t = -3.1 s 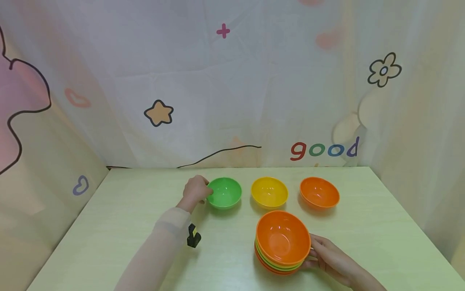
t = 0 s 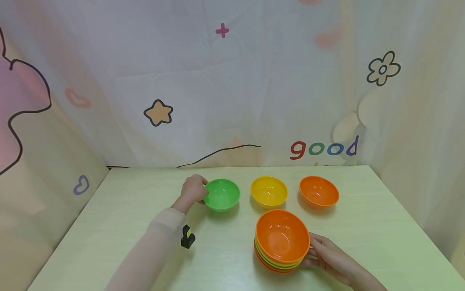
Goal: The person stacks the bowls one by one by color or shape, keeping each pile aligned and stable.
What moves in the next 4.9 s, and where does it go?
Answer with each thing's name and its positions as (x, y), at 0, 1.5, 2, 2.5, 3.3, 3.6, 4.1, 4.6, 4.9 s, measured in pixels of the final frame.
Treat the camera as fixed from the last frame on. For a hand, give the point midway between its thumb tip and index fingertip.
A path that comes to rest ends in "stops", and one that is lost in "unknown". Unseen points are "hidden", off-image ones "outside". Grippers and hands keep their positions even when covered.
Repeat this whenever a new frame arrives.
green plastic bowl: (222, 195) (243, 193) (247, 192) (254, 195) (276, 213) (280, 220) (283, 227) stops
left hand: (209, 186) (229, 180) (232, 178) (240, 178) (260, 191) (264, 198) (268, 202) stops

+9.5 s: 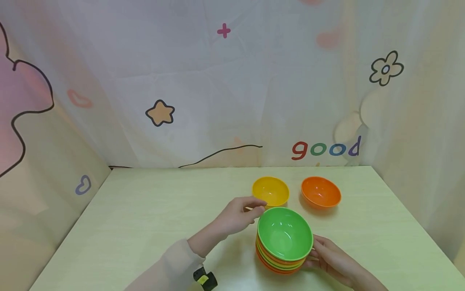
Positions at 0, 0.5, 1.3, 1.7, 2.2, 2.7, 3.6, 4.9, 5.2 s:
left hand: (265, 203) (258, 212) (261, 222) stops
right hand: (295, 230) (296, 229) (295, 230) (295, 230) (295, 230) (295, 230) (301, 221) (321, 186) (326, 184)

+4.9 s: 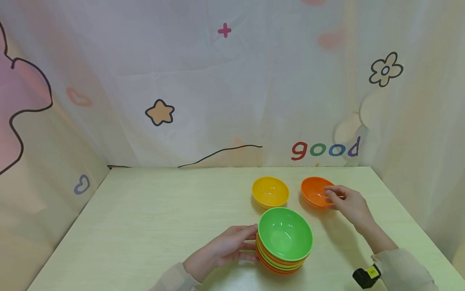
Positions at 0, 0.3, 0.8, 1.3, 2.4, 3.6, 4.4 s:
right hand: (321, 187) (326, 184) (334, 184) stops

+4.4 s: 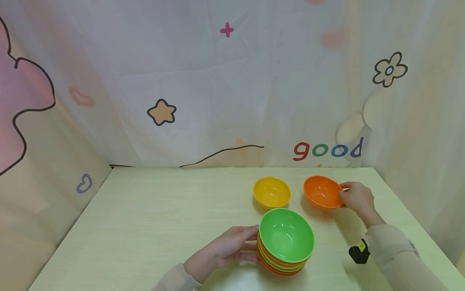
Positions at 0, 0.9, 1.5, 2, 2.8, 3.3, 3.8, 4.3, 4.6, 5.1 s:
orange plastic bowl: (324, 192) (313, 190) (307, 190) (304, 191) (299, 205) (296, 217) (293, 225) (291, 229) stops
right hand: (336, 189) (322, 182) (316, 179) (313, 179) (306, 188) (302, 196) (298, 203) (296, 205) stops

